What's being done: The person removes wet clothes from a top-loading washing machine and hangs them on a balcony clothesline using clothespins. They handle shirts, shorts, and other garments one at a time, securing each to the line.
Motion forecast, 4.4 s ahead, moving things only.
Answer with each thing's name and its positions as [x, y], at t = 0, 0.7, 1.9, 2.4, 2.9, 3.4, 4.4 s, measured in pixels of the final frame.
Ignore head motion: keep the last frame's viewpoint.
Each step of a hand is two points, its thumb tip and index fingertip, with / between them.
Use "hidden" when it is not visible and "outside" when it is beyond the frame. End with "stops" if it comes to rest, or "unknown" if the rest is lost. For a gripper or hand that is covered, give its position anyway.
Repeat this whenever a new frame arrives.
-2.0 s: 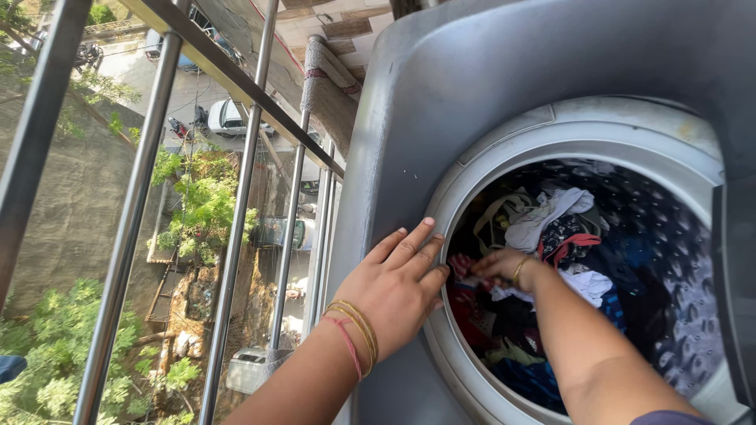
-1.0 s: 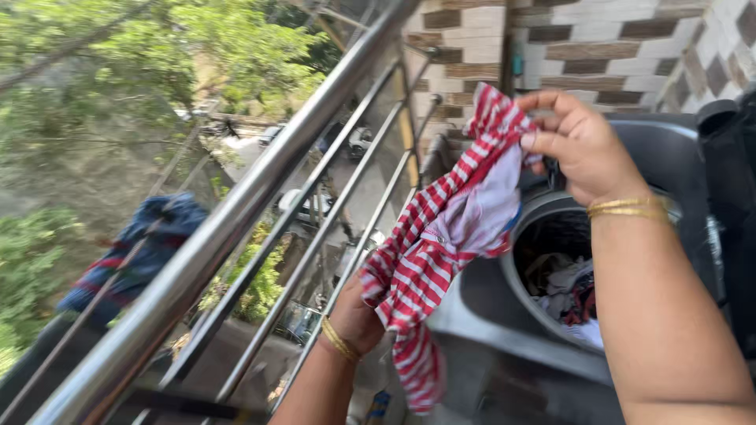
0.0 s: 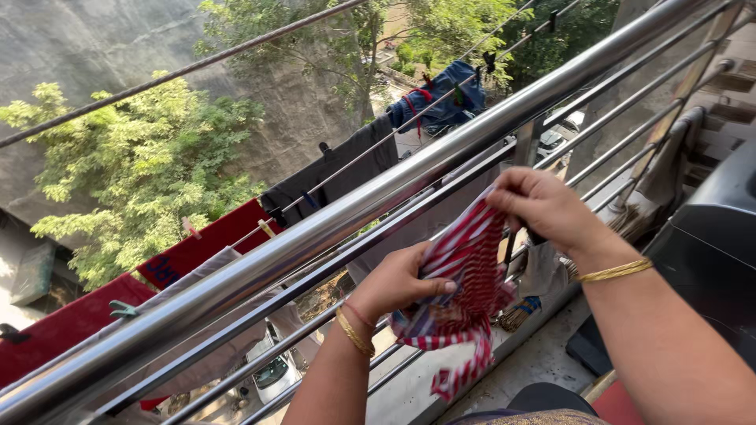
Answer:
red and white striped shorts: [461, 283] [448, 268] [378, 260] [359, 276] [245, 181] [245, 200] [241, 205]
dark blue clothespin: hidden hidden hidden [347, 224] [351, 102] [275, 159] [334, 214]
left hand: [453, 287]/[449, 265] [385, 276]/[376, 271] [297, 278]/[292, 268] [383, 304]/[391, 289] [227, 176]/[235, 164] [252, 185]/[245, 168] [236, 228]/[241, 209]
right hand: [492, 198]/[491, 201] [508, 215]/[511, 204] [413, 152]/[401, 137] [286, 219]/[282, 207] [307, 90]/[304, 82] [229, 161]/[225, 158] [315, 219]/[321, 217]

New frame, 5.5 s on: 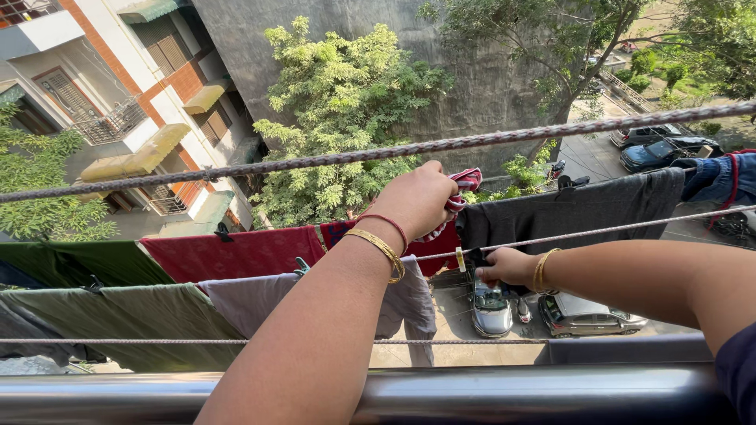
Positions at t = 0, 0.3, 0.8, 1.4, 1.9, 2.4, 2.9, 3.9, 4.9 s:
red and white striped shorts: [456, 195] [451, 198] [491, 206] [502, 167] [518, 196] [545, 212] [547, 280] [548, 274] hidden
black clothespin: [476, 259] [494, 182] [540, 148] [626, 97] [612, 113] [644, 163] [608, 202] [555, 238] hidden
dark blue clothespin: [531, 221] [535, 216] [592, 179] hidden hidden hidden [663, 201] hidden hidden
left hand: [445, 213]/[450, 199] [445, 211]/[450, 195] [502, 195]/[501, 176] [426, 150]/[432, 143] [424, 161]/[428, 151] [461, 223]/[466, 214] [472, 311]/[472, 293] [506, 287]/[499, 248] outside
right hand: [472, 273]/[481, 281] [491, 195]/[474, 193] [528, 166]/[521, 171] [605, 118]/[615, 111] [603, 139]/[609, 124] [650, 186]/[651, 178] [615, 217]/[598, 207] [571, 250]/[558, 232] unknown

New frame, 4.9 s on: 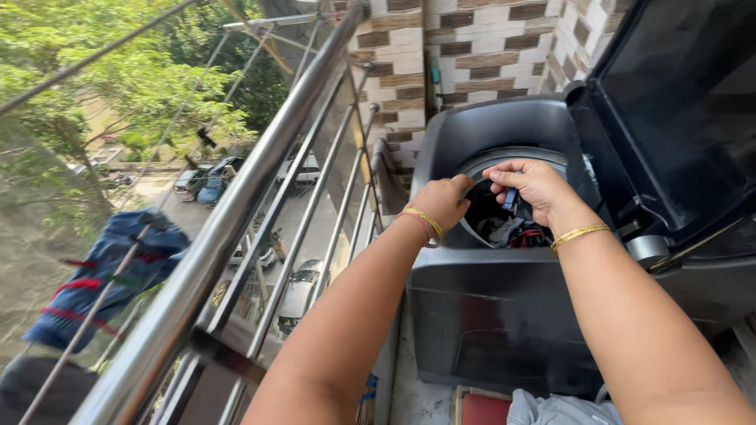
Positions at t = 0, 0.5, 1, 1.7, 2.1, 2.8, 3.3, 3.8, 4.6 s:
white camisole: hidden [542, 269] [542, 269] [524, 258] [532, 205] [374, 281] [272, 413] outside outside
dark blue clothespin: [510, 198] hidden hidden hidden [556, 185] [467, 233] [349, 297] [336, 321] hidden
left hand: [467, 201]/[470, 182] [484, 210]/[490, 199] [486, 194]/[494, 187] [483, 186]/[487, 183] [498, 193]/[500, 183] [374, 307]/[330, 274] [158, 415]/[178, 408] [134, 402]/[131, 402] outside
right hand: [493, 173]/[487, 174] [541, 206]/[539, 207] [561, 258]/[542, 257] [536, 268]/[531, 265] [532, 187]/[527, 188] [356, 213]/[351, 211] [285, 275]/[281, 282] [267, 332]/[267, 314] [266, 368]/[256, 346]

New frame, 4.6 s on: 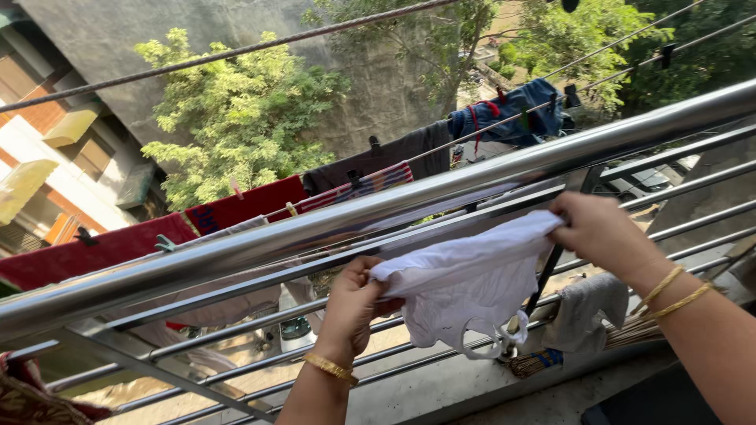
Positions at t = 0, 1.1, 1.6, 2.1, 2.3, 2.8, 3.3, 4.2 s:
white camisole: [467, 277] [348, 277] [235, 92] [337, 223] [325, 249] [297, 226] [335, 243] [274, 248]
dark blue clothespin: hidden [337, 204] [378, 94] [400, 157] [400, 192] [401, 156] [396, 168] [387, 185]
left hand: [392, 282]/[388, 274] [416, 331]/[414, 294] [243, 128]/[244, 100] [263, 268]/[279, 261] [228, 265]/[245, 268] [196, 206]/[204, 213] [250, 304]/[255, 281] [207, 237]/[204, 239]
right hand: [549, 229]/[551, 212] [262, 185]/[257, 184] [327, 47]/[327, 54] [350, 176]/[362, 182] [366, 212]/[381, 211] [359, 163]/[370, 170] [347, 186]/[356, 189] [350, 181]/[357, 184]

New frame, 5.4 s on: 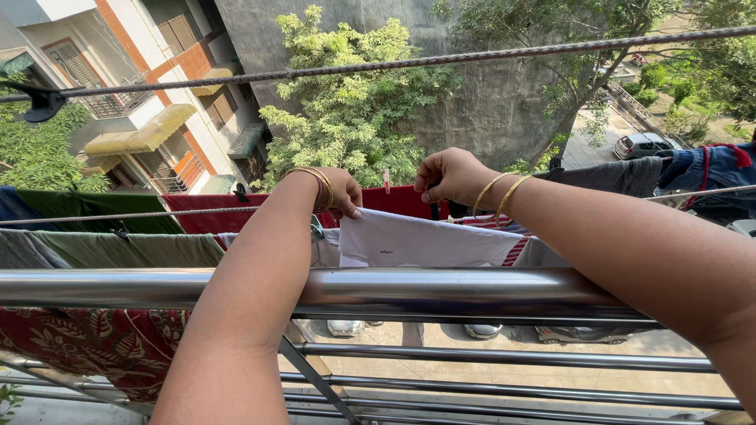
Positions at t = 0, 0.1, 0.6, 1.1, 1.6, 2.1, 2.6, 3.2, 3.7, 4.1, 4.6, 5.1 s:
white camisole: [419, 244] [419, 245] [422, 259] [432, 339] stops
dark blue clothespin: [456, 208] [454, 212] [488, 197] [530, 179] outside hidden hidden hidden outside outside outside hidden
small black clothespin: [433, 208] [429, 214] [429, 337] stops
left hand: [359, 216]/[356, 214] [360, 216]/[356, 215] [352, 239]/[360, 240] [500, 160]/[498, 137] outside outside outside outside outside outside outside outside
right hand: [424, 201]/[420, 190] [424, 207]/[422, 198] [434, 238]/[411, 207] [506, 142]/[504, 127] outside outside outside outside outside outside outside unknown

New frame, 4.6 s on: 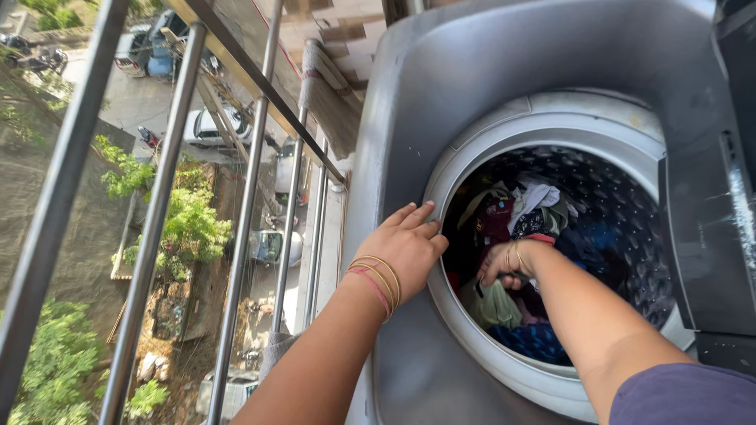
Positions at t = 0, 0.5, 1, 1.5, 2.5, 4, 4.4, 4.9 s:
light green printed T-shirt: [494, 303] hidden hidden hidden hidden hidden hidden outside
left hand: [425, 253]/[441, 240] [479, 277]/[462, 199] unknown
right hand: [486, 286]/[478, 282] [513, 197]/[482, 190] unknown

